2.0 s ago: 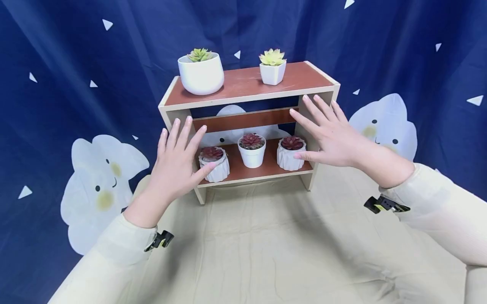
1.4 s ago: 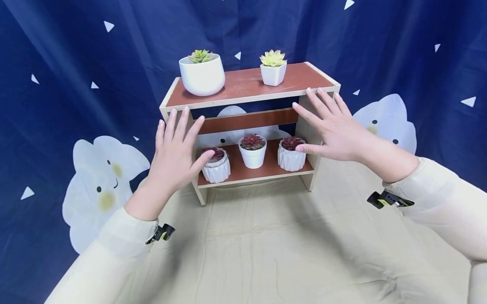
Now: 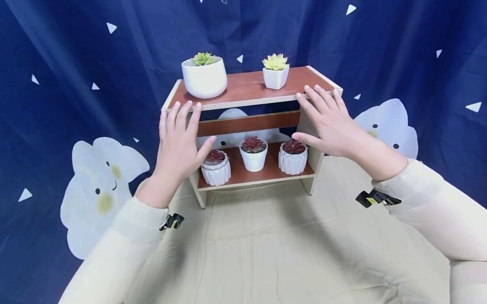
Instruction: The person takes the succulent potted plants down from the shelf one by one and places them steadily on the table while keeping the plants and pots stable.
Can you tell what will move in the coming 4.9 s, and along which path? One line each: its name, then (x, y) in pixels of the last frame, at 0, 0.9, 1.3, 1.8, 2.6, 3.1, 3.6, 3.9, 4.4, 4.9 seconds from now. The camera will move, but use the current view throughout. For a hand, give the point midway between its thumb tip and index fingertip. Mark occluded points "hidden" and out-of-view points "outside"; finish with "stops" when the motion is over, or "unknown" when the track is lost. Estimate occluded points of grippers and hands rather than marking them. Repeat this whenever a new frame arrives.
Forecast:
right hand: (295, 114) (295, 107) (293, 104) (291, 102) (291, 102) (291, 101) (288, 97) (288, 92) (286, 88) (283, 81)

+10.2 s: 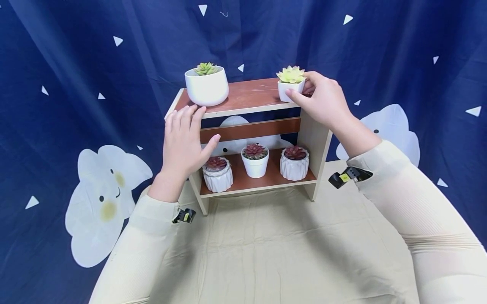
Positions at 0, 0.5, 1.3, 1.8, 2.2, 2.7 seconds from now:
pale green succulent in small white hexagonal pot: (291, 85) (297, 86) (307, 86) (316, 84) (326, 82) (339, 80)
right hand: (294, 82) (300, 82) (311, 83) (320, 81) (331, 77) (343, 76)

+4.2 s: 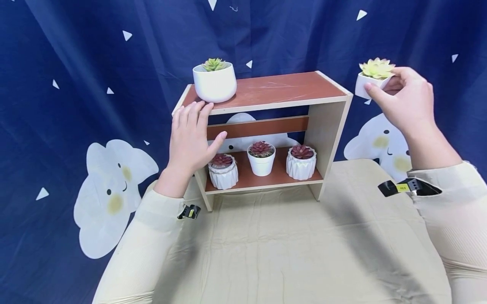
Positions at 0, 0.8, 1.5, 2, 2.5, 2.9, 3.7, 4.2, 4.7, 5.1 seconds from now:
pale green succulent in small white hexagonal pot: (374, 79) (372, 92) (368, 104) (364, 113) (359, 120) (356, 126) (349, 141) (346, 147) (343, 155) (340, 160)
right hand: (379, 77) (378, 90) (374, 103) (368, 113) (363, 120) (360, 126) (352, 141) (347, 148) (344, 155) (342, 160)

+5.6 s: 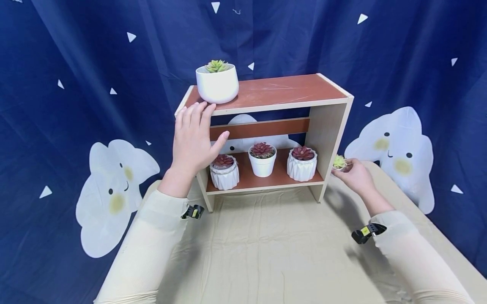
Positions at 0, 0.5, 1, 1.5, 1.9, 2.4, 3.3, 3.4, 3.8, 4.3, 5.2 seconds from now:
pale green succulent in small white hexagonal pot: (339, 166) (339, 169) (336, 174) (334, 179) (334, 181) (333, 183) (331, 185) stops
right hand: (340, 167) (339, 170) (337, 175) (335, 180) (334, 183) (332, 186) (331, 189) stops

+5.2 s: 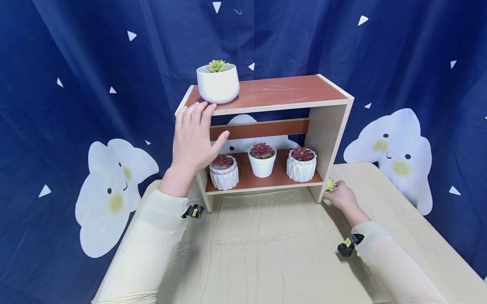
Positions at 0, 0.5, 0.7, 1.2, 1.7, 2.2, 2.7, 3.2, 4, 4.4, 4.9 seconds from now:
right hand: (329, 191) (330, 192) (331, 192) (335, 187) (337, 177) (343, 165) (345, 151) (346, 141) (355, 119) (356, 106) (352, 97)

